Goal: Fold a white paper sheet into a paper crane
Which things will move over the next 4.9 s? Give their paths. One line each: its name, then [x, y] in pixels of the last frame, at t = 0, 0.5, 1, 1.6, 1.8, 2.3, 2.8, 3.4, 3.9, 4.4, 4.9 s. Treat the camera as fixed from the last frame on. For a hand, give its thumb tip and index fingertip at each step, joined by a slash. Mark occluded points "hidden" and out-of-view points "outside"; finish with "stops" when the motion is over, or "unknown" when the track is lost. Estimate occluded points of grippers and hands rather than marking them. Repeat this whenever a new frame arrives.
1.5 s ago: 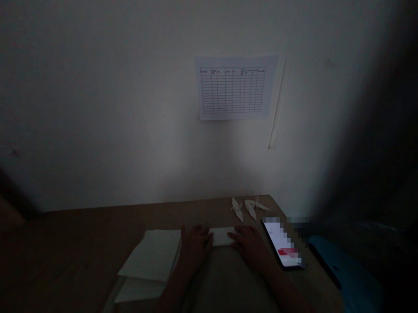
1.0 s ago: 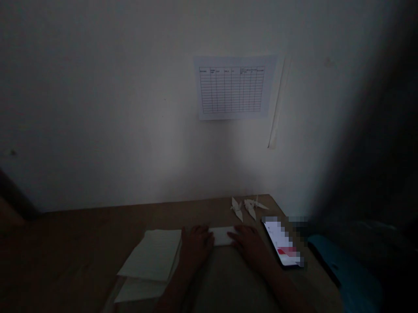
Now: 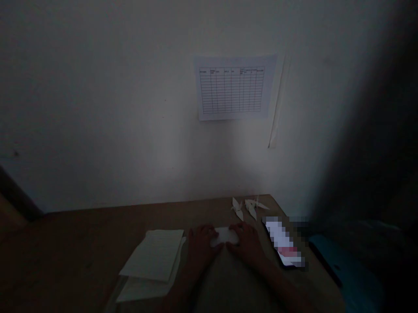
left hand: [221, 244]/[218, 236] [218, 246]/[218, 235] [210, 248]/[214, 235] [204, 249]/[213, 235] [204, 249]/[212, 236] [204, 249]/[212, 235] [210, 243]/[211, 228] [210, 242]/[210, 227] [213, 242]/[214, 227] [211, 239]/[212, 229] [208, 236]/[210, 232]
right hand: [230, 244]/[230, 230] [232, 246]/[230, 222] [243, 246]/[233, 221] [252, 244]/[236, 228] [252, 243]/[238, 229] [245, 242]/[240, 225] [244, 243]/[238, 225] [242, 243]/[238, 225] [241, 243]/[236, 229] stops

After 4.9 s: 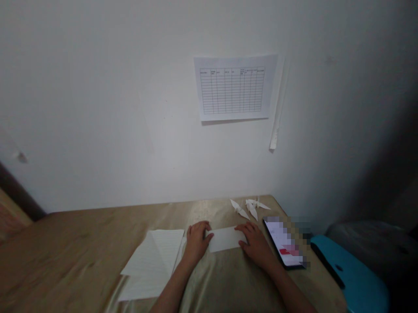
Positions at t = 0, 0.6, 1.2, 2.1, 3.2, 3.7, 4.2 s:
left hand: [209, 236]/[211, 232] [208, 234]/[211, 235] [222, 248]/[229, 237] [222, 248]/[229, 237] [226, 244]/[227, 236] stops
right hand: [243, 243]/[236, 230] [242, 240]/[236, 227] [240, 240]/[238, 226] [241, 239]/[239, 225] [238, 242]/[239, 226] [235, 244]/[238, 224] [244, 245]/[238, 222]

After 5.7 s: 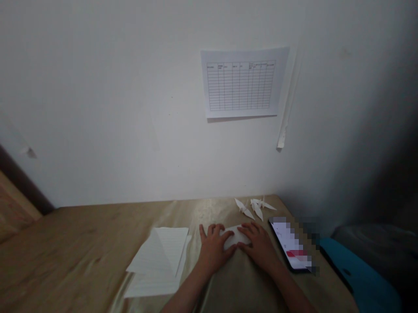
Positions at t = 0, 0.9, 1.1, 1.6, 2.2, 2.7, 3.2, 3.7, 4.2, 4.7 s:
left hand: [237, 246]/[234, 234] [230, 242]/[233, 236] [229, 243]/[232, 237] [230, 239]/[230, 242] [231, 244]/[230, 240] [225, 246]/[225, 239] [219, 252]/[222, 237] [212, 253]/[215, 237] [213, 251]/[213, 231] [218, 252]/[223, 225]

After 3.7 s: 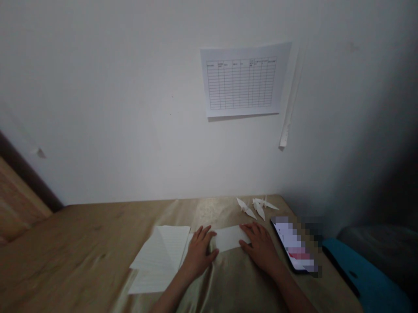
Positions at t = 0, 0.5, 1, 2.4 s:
left hand: [213, 252]/[216, 236] [214, 249]/[214, 229] [219, 251]/[224, 224] [220, 256]/[225, 227]
right hand: [242, 241]/[240, 226] [244, 242]/[241, 228] [246, 231]/[245, 234] [249, 232]/[244, 234]

